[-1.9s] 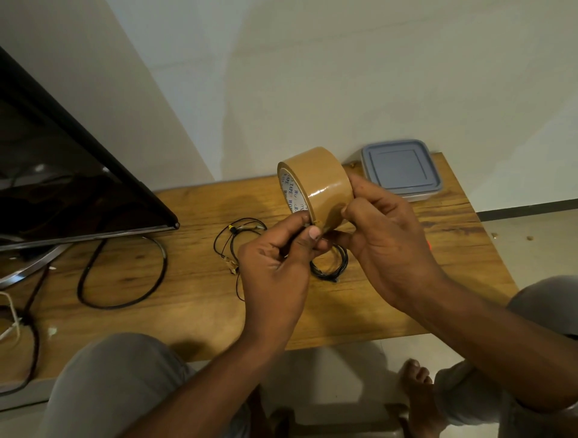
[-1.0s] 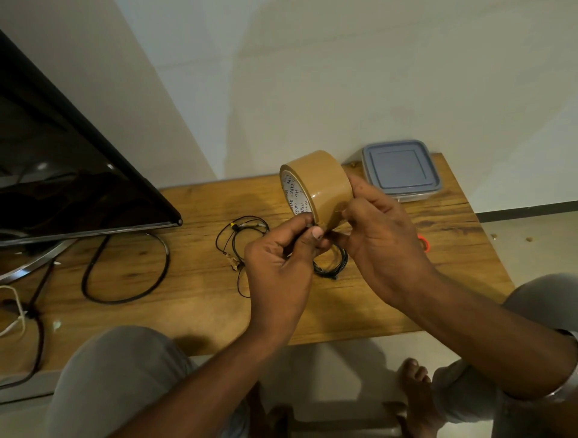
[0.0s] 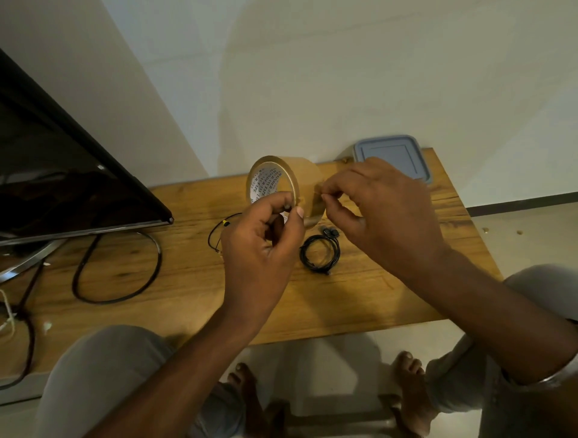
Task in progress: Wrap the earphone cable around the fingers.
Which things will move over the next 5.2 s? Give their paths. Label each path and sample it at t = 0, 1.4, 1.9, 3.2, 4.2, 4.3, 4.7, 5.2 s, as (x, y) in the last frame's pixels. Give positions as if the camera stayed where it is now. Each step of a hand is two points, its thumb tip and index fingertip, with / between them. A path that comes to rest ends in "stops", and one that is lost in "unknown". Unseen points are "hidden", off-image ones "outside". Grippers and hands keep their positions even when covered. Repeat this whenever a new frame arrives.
brown packing tape roll: (284, 190) (292, 203) (297, 233) (333, 195) (339, 208) (331, 202) (292, 187) (298, 199)
orange-handled scissors: (404, 236) (404, 236) (404, 236) (404, 236) (404, 236) (404, 236) (389, 221) (379, 231)
left hand: (297, 207)/(304, 200) (292, 212)/(297, 210) (277, 200)/(282, 215) (300, 198)/(305, 207) (290, 208)/(295, 217) (291, 208)/(297, 217) (278, 202)/(291, 210) (254, 202)/(259, 203)
right hand: (327, 193)/(326, 194) (320, 201)/(318, 199) (312, 223)/(308, 223) (326, 198)/(330, 167) (380, 199)/(383, 197) (396, 213)/(403, 218) (389, 235)/(405, 226) (385, 250)/(395, 236)

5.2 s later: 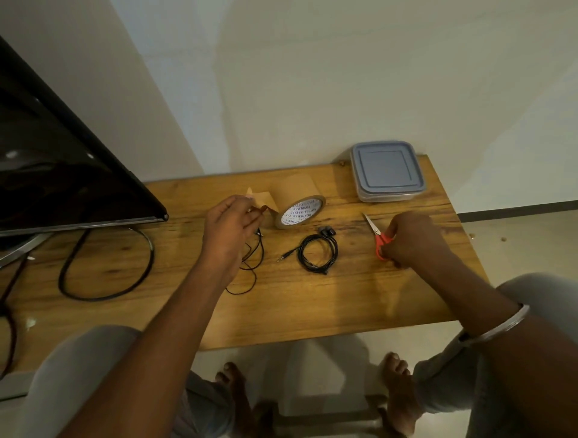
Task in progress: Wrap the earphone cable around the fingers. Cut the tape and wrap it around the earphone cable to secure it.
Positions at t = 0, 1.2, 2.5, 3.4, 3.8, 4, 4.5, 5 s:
brown packing tape roll: (297, 200) (325, 220) (349, 205) stops
orange-handled scissors: (379, 236) (284, 231) (360, 250) (369, 234) (384, 237) stops
small piece of brown tape: hidden hidden (282, 205) (273, 198) (300, 200) (318, 210) (329, 210) (389, 211)
coiled black earphones: (317, 252) (317, 252) (317, 252) (317, 252) (317, 252) (317, 252) (317, 252) (347, 271)
left hand: (253, 202)/(259, 203) (271, 203)/(279, 213) (277, 208)/(287, 209) (269, 198)/(274, 204) (296, 200)/(297, 205) (314, 212)/(317, 220) (321, 218)/(335, 220) (332, 256)/(321, 248)
right hand: (379, 254)/(389, 240) (307, 231)/(283, 253) (365, 263)/(359, 256) (373, 232)/(376, 218) (346, 195)/(343, 206) (319, 228)/(314, 234) (345, 217)/(342, 222) (390, 211)/(393, 213)

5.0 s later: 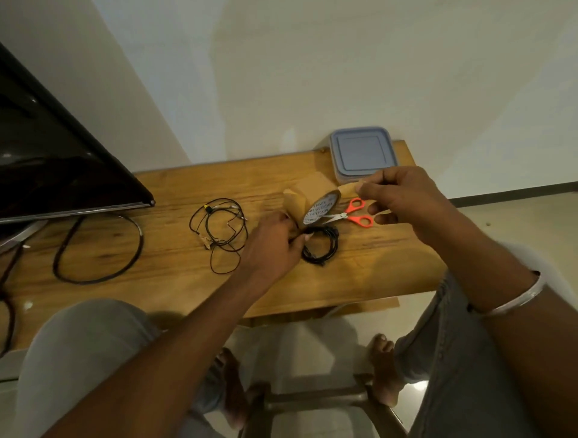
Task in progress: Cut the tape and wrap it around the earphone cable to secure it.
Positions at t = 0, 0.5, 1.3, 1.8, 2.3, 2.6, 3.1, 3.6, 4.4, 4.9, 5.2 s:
small piece of brown tape: (357, 188) (339, 209) (314, 228) (301, 238) (300, 238) (301, 235) hidden hidden hidden hidden hidden
coiled black earphones: (319, 245) (315, 248) (305, 254) (307, 256) (308, 254) (310, 252) (313, 253) (308, 250) stops
black earphones with yellow tips: (219, 228) (219, 228) (219, 228) (219, 228) (219, 228) (219, 228) (219, 228) (219, 228) (226, 231) (216, 188) (222, 182)
left hand: (309, 234)/(300, 229) (303, 237)/(301, 232) (293, 237)/(297, 240) (301, 234)/(301, 236) (299, 238)/(298, 244) (299, 239)/(299, 244) (272, 227)/(271, 235) (276, 226)/(283, 224) (225, 252)/(220, 242) (199, 151)/(207, 154) (185, 140)/(190, 135)
right hand: (358, 188)/(360, 190) (344, 206)/(346, 206) (302, 247)/(303, 236) (305, 238)/(304, 234) (310, 232)/(310, 226) (305, 233)/(310, 229) (307, 237)/(314, 232) (290, 224)/(283, 210) (281, 243)/(279, 240) (276, 214)/(273, 192) (242, 219)/(243, 224)

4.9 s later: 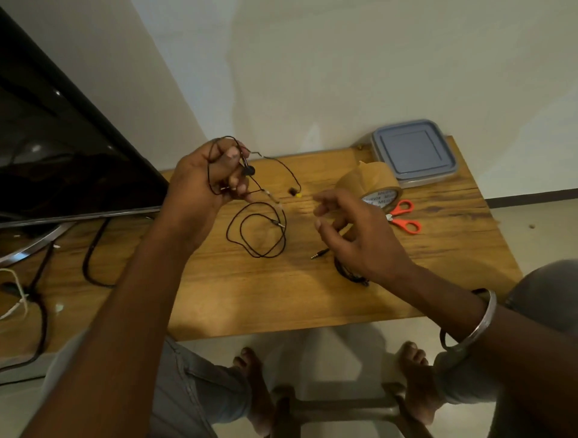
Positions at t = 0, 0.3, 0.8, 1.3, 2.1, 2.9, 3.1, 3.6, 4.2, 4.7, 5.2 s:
black earphones with yellow tips: (256, 194) (260, 185) (295, 158) (245, 177) (276, 173) (305, 170) (308, 165) (299, 171) (305, 169) (300, 176) (290, 177)
left hand: (238, 153)/(248, 157) (224, 141)/(230, 136) (285, 171)/(305, 217) (183, 127)/(195, 133) (229, 160)/(235, 158) (293, 185)/(298, 175) (284, 171)/(286, 167) (268, 168)/(273, 168) (270, 174)/(278, 167) (290, 187)/(293, 185) (284, 184)/(288, 183)
right hand: (319, 222)/(315, 197) (280, 227)/(280, 232) (329, 134)/(316, 132) (277, 242)/(275, 253) (285, 208)/(278, 222) (308, 181)/(304, 176) (315, 175)/(313, 174) (318, 176)/(323, 158) (326, 171)/(323, 176) (306, 189)/(301, 188) (302, 186)/(304, 166)

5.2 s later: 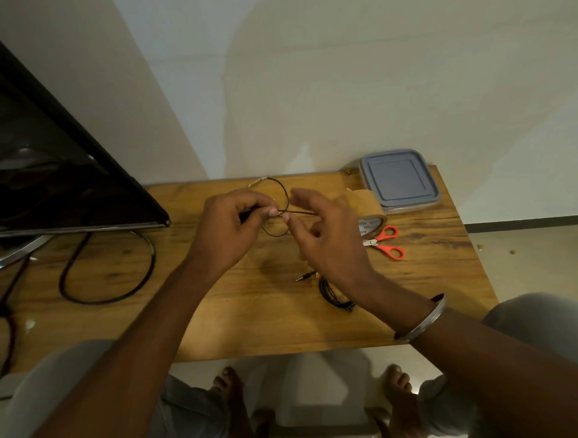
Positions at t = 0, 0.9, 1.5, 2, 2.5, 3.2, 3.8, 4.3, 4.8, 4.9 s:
black earphones with yellow tips: (274, 209) (284, 207) (283, 207) (280, 187) (285, 192) (286, 183) (283, 194) (288, 186) (293, 180) (289, 182)
left hand: (271, 208)/(275, 207) (278, 204)/(281, 205) (278, 205)/(284, 206) (249, 189)/(253, 190) (264, 199)/(266, 199) (249, 195)/(251, 195) (261, 203)/(264, 205) (246, 202)/(251, 205) (226, 182)/(237, 185) (224, 177)/(237, 183)
right hand: (289, 212)/(291, 192) (289, 210)/(284, 207) (288, 210)/(284, 194) (337, 178)/(340, 169) (319, 184)/(312, 188) (349, 173)/(344, 159) (314, 186)/(310, 182) (353, 162)/(348, 160) (365, 170)/(357, 156) (357, 172)/(348, 156)

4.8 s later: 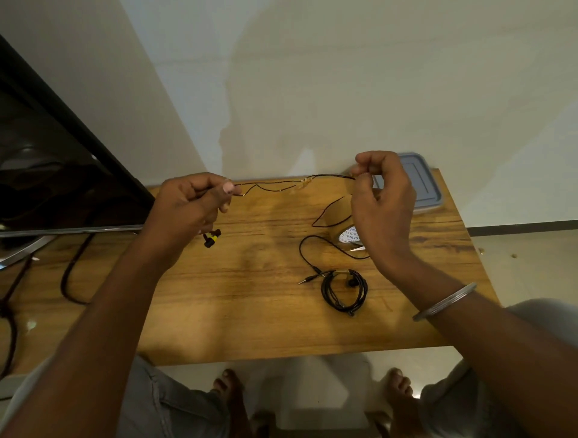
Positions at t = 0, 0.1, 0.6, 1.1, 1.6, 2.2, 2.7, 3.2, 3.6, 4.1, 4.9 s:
black earphones with yellow tips: (296, 183) (292, 185) (266, 207) (292, 192) (267, 178) (305, 199) (297, 217) (292, 222) (298, 224) (288, 193) (296, 212)
left hand: (230, 184)/(240, 188) (227, 180)/(240, 186) (225, 173)/(238, 184) (224, 210)/(230, 213) (228, 195)/(234, 199) (278, 211)/(283, 216) (264, 230)/(255, 244) (207, 159)/(239, 192) (280, 222)/(292, 221) (249, 190)/(248, 231) (269, 211)/(276, 234)
right hand: (368, 173)/(360, 160) (361, 176)/(351, 159) (277, 240)/(276, 210) (344, 169)/(338, 191) (318, 186)/(310, 183) (281, 224)/(275, 246) (272, 237)/(285, 259) (276, 238)/(288, 255) (267, 237)/(272, 256) (326, 174)/(324, 187) (292, 213)/(292, 224)

